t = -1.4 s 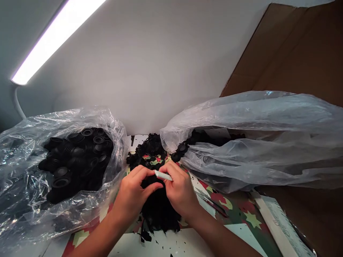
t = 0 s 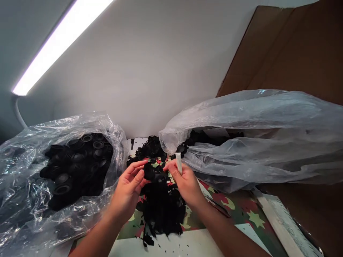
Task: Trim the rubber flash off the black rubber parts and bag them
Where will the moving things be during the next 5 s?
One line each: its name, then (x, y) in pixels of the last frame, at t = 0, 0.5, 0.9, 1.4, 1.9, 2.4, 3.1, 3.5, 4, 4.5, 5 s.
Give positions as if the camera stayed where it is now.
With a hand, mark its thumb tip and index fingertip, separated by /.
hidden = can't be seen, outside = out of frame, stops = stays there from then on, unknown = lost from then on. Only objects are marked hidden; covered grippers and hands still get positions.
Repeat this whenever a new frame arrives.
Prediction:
white stick trimming tool: (179, 163) (164, 180) (167, 182) (177, 179) (176, 181) (171, 180) (186, 154) (175, 173) (163, 188) (164, 206) (161, 198)
black ribbed rubber boot: (150, 172) (145, 175) (143, 177) (150, 178) (150, 182) (149, 182) (167, 198) (151, 181) (150, 185) (147, 187) (152, 188)
left hand: (146, 170)/(146, 163) (139, 165)/(135, 166) (139, 163)/(138, 168) (159, 186)/(156, 171) (156, 183)/(154, 179) (150, 182)/(153, 180) (157, 194)/(164, 192) (154, 183)/(155, 182) (152, 187)/(158, 188) (147, 183)/(153, 187) (148, 185)/(154, 192)
right hand: (164, 166)/(164, 172) (153, 182)/(157, 189) (157, 179)/(155, 182) (156, 182)/(152, 173) (157, 183)/(149, 176) (154, 182)/(154, 183) (173, 159)/(176, 168) (161, 175)/(158, 178) (166, 174)/(163, 180) (157, 185)/(150, 187) (157, 188)/(159, 196)

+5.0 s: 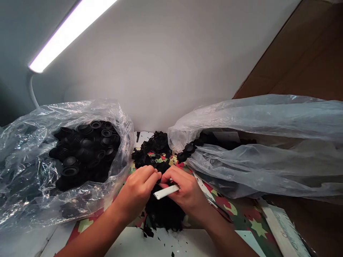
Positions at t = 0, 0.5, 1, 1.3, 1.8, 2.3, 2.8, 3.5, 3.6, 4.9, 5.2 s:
white stick trimming tool: (167, 191) (178, 180) (167, 199) (165, 195) (183, 169) (190, 166) (178, 172) (165, 171) (168, 169) (164, 173) (163, 168)
black ribbed rubber boot: (158, 181) (144, 170) (157, 177) (158, 180) (153, 169) (161, 171) (148, 190) hidden hidden hidden hidden
left hand: (155, 177)/(160, 185) (148, 168)/(152, 167) (153, 173)/(160, 176) (154, 174)/(161, 178) (159, 173)/(157, 165) (164, 175)/(161, 165) (139, 177)/(146, 175) (133, 154)/(131, 153) (150, 164)/(147, 162) (158, 167)/(152, 157) (155, 175)/(156, 161)
right hand: (163, 181)/(164, 189) (169, 175)/(169, 180) (164, 179)/(160, 186) (163, 182)/(163, 190) (172, 166)/(166, 169) (167, 169)/(169, 181) (168, 170)/(168, 172) (164, 172)/(161, 172) (166, 169)/(163, 170) (162, 170)/(164, 171) (165, 172)/(161, 174)

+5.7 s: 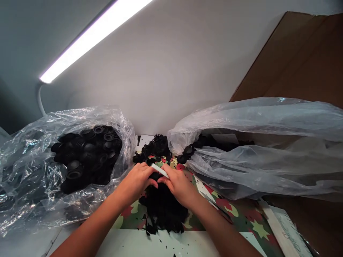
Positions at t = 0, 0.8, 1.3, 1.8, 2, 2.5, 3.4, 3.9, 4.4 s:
white stick trimming tool: (160, 171) (147, 201) (170, 171) (163, 184) (160, 186) (158, 172) (159, 178) (156, 175) (168, 170)
black ribbed rubber boot: (155, 176) (145, 163) (150, 165) (156, 171) (156, 172) (151, 172) (155, 168) (158, 161) (156, 161)
left hand: (157, 181)/(157, 178) (147, 152)/(150, 157) (157, 169)/(156, 159) (161, 171)/(152, 169) (162, 174)/(154, 169) (156, 176)/(158, 163) (163, 166)/(162, 166) (163, 150)/(160, 153) (155, 153)/(155, 150)
right hand: (161, 178)/(159, 178) (156, 189)/(156, 195) (168, 170)/(162, 171) (165, 173)/(160, 177) (164, 174)/(162, 181) (154, 174)/(154, 171) (158, 174)/(162, 178) (159, 171)/(162, 172) (164, 167)/(167, 173)

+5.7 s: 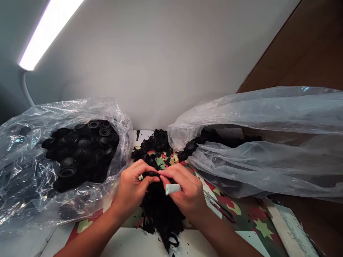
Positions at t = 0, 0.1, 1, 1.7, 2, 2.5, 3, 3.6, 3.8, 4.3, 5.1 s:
white stick trimming tool: (173, 188) (170, 193) (176, 168) (181, 167) (184, 167) (194, 173) (198, 204) (187, 210) (186, 213) (182, 199) (195, 174)
left hand: (155, 174)/(159, 177) (155, 174)/(159, 177) (157, 178)/(160, 169) (158, 179)/(161, 164) (162, 180)/(160, 165) (159, 176)/(158, 171) (158, 179)/(158, 174) (158, 181)/(158, 179) (158, 180)/(158, 179) (161, 180)/(159, 176) (113, 126)/(108, 120)
right hand: (163, 175)/(157, 175) (163, 176)/(156, 176) (161, 168)/(162, 184) (160, 170)/(159, 175) (161, 172)/(165, 185) (175, 166)/(165, 171) (169, 181)/(168, 184) (162, 184)/(160, 190) (162, 184)/(158, 191) (168, 174)/(162, 177) (176, 161)/(174, 164)

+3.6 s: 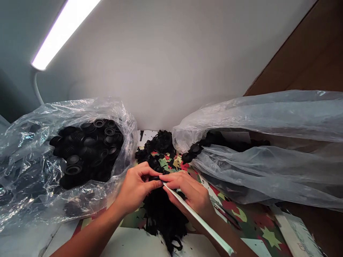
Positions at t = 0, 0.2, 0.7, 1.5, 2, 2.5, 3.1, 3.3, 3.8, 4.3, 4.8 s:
white stick trimming tool: (193, 213) (191, 216) (188, 201) (200, 176) (183, 203) (197, 187) (195, 201) (191, 202) (190, 207) (191, 210) (192, 183)
black ribbed rubber boot: hidden hidden hidden hidden (165, 179) (167, 168) (158, 171) (158, 173) (157, 175) (158, 175) (160, 172)
left hand: (162, 181)/(163, 180) (163, 181)/(162, 180) (166, 181)/(164, 177) (118, 125)/(113, 119) (166, 170)/(161, 180) (170, 174)/(164, 162) (162, 177)/(160, 164) (162, 179)/(161, 167) (162, 179)/(161, 171) (161, 178)/(161, 171) (164, 176)/(159, 170)
right hand: (168, 185)/(165, 191) (168, 185)/(163, 192) (174, 175)/(167, 178) (181, 163)/(179, 165) (165, 191)/(172, 192) (173, 166)/(175, 174) (173, 176)/(171, 175) (170, 178)/(170, 181) (170, 181)/(165, 183) (171, 180)/(167, 184) (177, 168)/(174, 171)

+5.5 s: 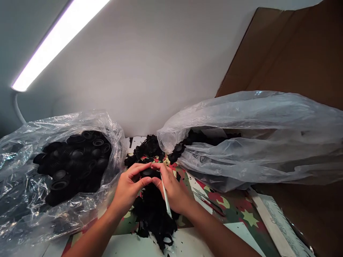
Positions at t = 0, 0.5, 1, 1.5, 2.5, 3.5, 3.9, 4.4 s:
white stick trimming tool: (166, 198) (155, 207) (158, 204) (146, 220) (162, 201) (168, 180) (172, 171) (174, 174)
black ribbed rubber boot: (149, 173) (143, 175) (143, 178) (143, 175) (144, 177) (143, 177) (146, 177) (146, 176)
left hand: (152, 176)/(153, 165) (149, 180)/(149, 171) (153, 183)/(148, 180) (148, 169)/(144, 176) (151, 175)/(145, 183) (142, 169)/(142, 175) (142, 171)/(148, 171) (143, 173)/(150, 169)
right hand: (153, 176)/(150, 167) (147, 178)/(151, 183) (149, 179)/(155, 188) (147, 182)/(151, 194) (153, 177)/(147, 177) (152, 176)/(152, 187) (150, 176)/(157, 190) (152, 176)/(157, 188)

